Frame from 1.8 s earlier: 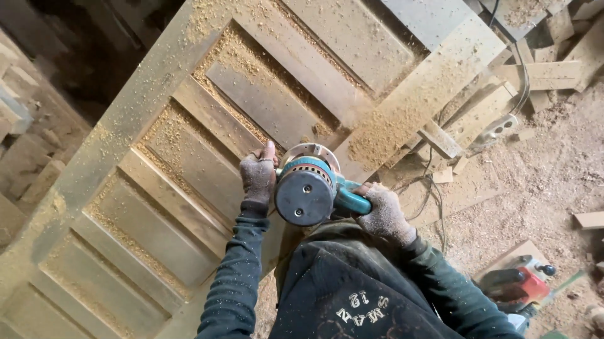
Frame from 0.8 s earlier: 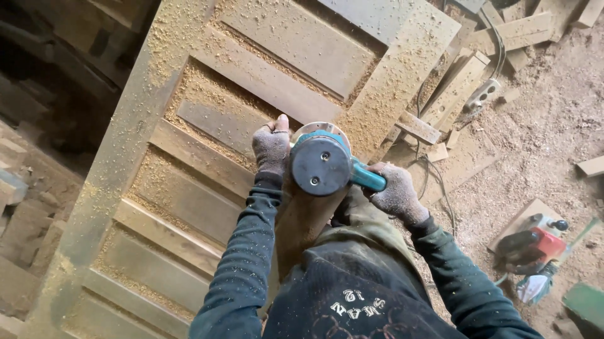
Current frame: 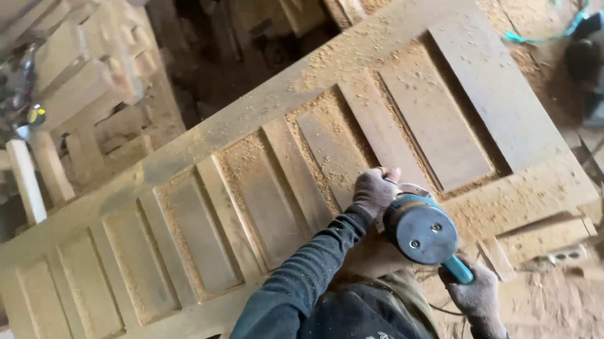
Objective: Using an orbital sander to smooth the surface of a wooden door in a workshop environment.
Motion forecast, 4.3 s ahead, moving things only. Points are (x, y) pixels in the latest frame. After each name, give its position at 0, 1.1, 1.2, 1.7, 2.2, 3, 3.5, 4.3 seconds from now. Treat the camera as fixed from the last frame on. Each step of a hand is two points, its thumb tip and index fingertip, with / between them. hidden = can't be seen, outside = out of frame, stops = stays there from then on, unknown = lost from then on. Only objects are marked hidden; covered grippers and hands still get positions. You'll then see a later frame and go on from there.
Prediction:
teal and dark gray power sander: (423, 230) (391, 167) (387, 160) (363, 126) (347, 99) (332, 73) (317, 81) (298, 100)
left hand: (398, 169)/(392, 186) (355, 118)/(356, 135) (352, 112)/(353, 130) (335, 78)/(335, 92) (322, 52)/(324, 67) (311, 28)/(314, 46) (297, 40)/(299, 56) (271, 60)/(276, 73)
right hand: (443, 271)/(450, 257) (418, 208)/(425, 194) (414, 199)/(419, 185) (390, 169)/(396, 150) (375, 141)/(381, 122) (358, 105)/(362, 101) (345, 112)/(347, 106) (330, 136)/(333, 120)

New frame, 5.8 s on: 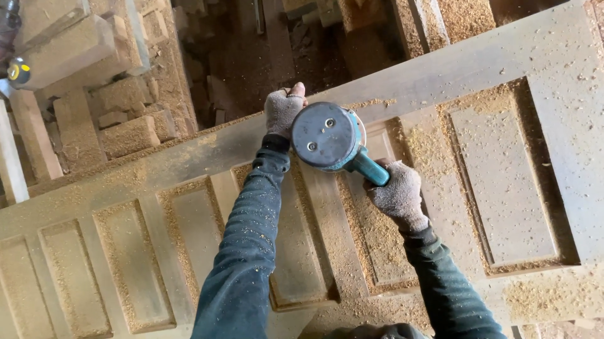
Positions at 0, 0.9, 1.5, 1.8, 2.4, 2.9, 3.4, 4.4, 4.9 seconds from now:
teal and dark gray power sander: (327, 137) (321, 143) (332, 183) (341, 210) (354, 263) (361, 293) (367, 319) (405, 315) (376, 319)
left hand: (301, 84)/(305, 100) (295, 93)/(300, 107) (306, 132)/(311, 147) (311, 157)/(318, 173) (327, 207)/(334, 224) (339, 231)/(343, 247) (349, 253)/(352, 269) (387, 254)/(387, 268) (356, 254)/(358, 270)
right hand: (363, 183)/(369, 168) (357, 189)/(364, 173) (369, 230)/(375, 209) (378, 255)/(384, 233) (389, 305)/(397, 284) (393, 337)/(403, 318) outside outside outside

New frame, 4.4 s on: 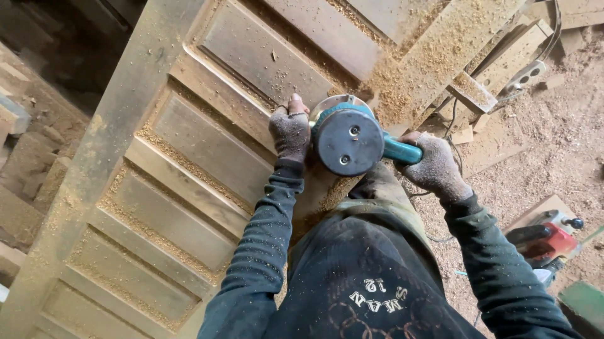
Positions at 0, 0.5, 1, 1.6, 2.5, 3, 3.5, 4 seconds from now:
teal and dark gray power sander: (349, 139) (332, 163) (330, 174) (299, 143) (230, 89) (192, 59) (160, 36) (159, 33)
left hand: (295, 96)/(307, 111) (277, 120)/(290, 134) (271, 136)/(285, 147) (235, 112)/(253, 122) (169, 67)/(191, 79) (131, 41)/(157, 54) (98, 17)/(123, 31) (96, 13)/(124, 29)
right hand: (395, 165)/(394, 141) (381, 186)/(379, 160) (381, 187)/(373, 166) (350, 155)/(345, 133) (285, 96)/(279, 88) (250, 65)/(244, 56) (221, 41)/(218, 32) (221, 40)/(215, 30)

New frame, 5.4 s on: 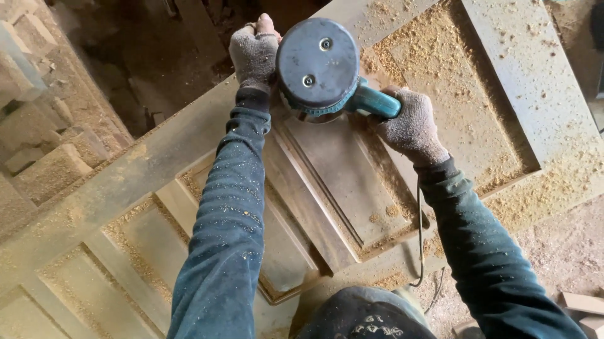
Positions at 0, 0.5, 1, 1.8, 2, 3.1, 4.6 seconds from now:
teal and dark gray power sander: (319, 70) (335, 60) (341, 56) (348, 65) (356, 77) (404, 169) (446, 247)
left hand: (265, 17)/(279, 41) (281, 3)/(294, 29) outside/(300, 21) (288, 12)/(306, 38) (295, 26)/(312, 50) (349, 114)/(356, 131) (398, 188)/(403, 203)
right hand: (372, 118)/(373, 106) (385, 112)/(385, 97) (387, 107)/(391, 90) (401, 108)/(402, 97) (405, 119)/(407, 105) (448, 203)/(450, 178) (486, 274)/(490, 259)

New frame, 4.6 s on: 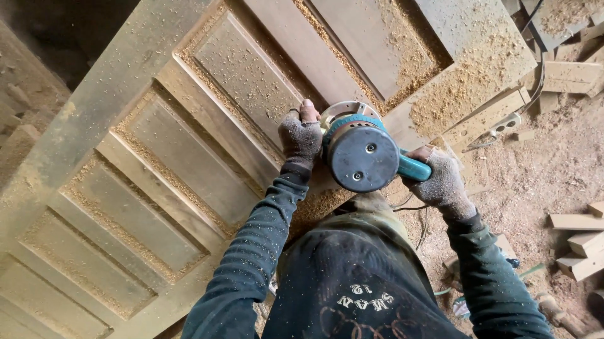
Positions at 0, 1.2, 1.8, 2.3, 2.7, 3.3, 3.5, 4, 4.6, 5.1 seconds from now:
teal and dark gray power sander: (361, 153) (351, 166) (316, 189) (297, 199) (295, 200) (428, 80) (450, 63) (465, 61) (447, 38) outside
left hand: (305, 102)/(317, 118) (306, 107)/(315, 123) (273, 135)/(286, 151) (255, 149)/(268, 164) (254, 146)/(266, 160) outside/(408, 20) outside/(434, 3) outside/(448, 1) outside outside
right hand: (403, 175)/(404, 158) (378, 202)/(379, 190) (347, 224)/(351, 204) (329, 236)/(332, 218) (327, 232)/(330, 216) (454, 137)/(470, 115) (468, 125)/(486, 104) (476, 120)/(495, 99) (461, 105)/(476, 81) (439, 50)/(449, 22)

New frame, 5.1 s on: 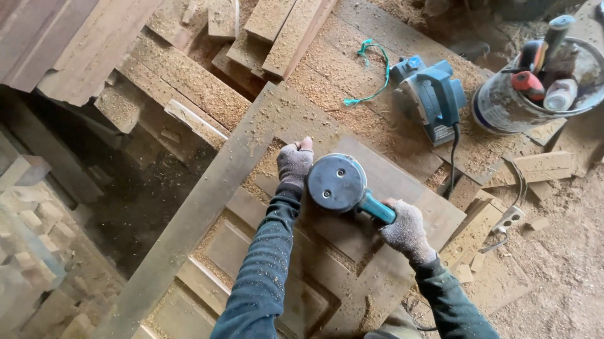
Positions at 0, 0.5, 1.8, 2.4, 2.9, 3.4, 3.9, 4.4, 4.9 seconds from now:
teal and dark gray power sander: (339, 184) (291, 151) (245, 156) (235, 174) (230, 184) (242, 197) (280, 224) (313, 249) (337, 275)
left hand: (309, 138)/(311, 152) (266, 109)/(270, 122) (223, 116)/(226, 133) (211, 139)/(215, 146) (199, 151)/(207, 159) (208, 162)/(219, 171) (246, 185)/(255, 197) (280, 202)/(288, 216) (315, 219)/(319, 235)
right hand: (376, 225)/(376, 206) (328, 187)/(331, 170) (287, 185)/(285, 177) (269, 207)/(270, 188) (272, 212)/(275, 194) (286, 225)/(287, 207) (322, 258)/(324, 237) (352, 287)/(356, 265) (371, 319)/(379, 297)

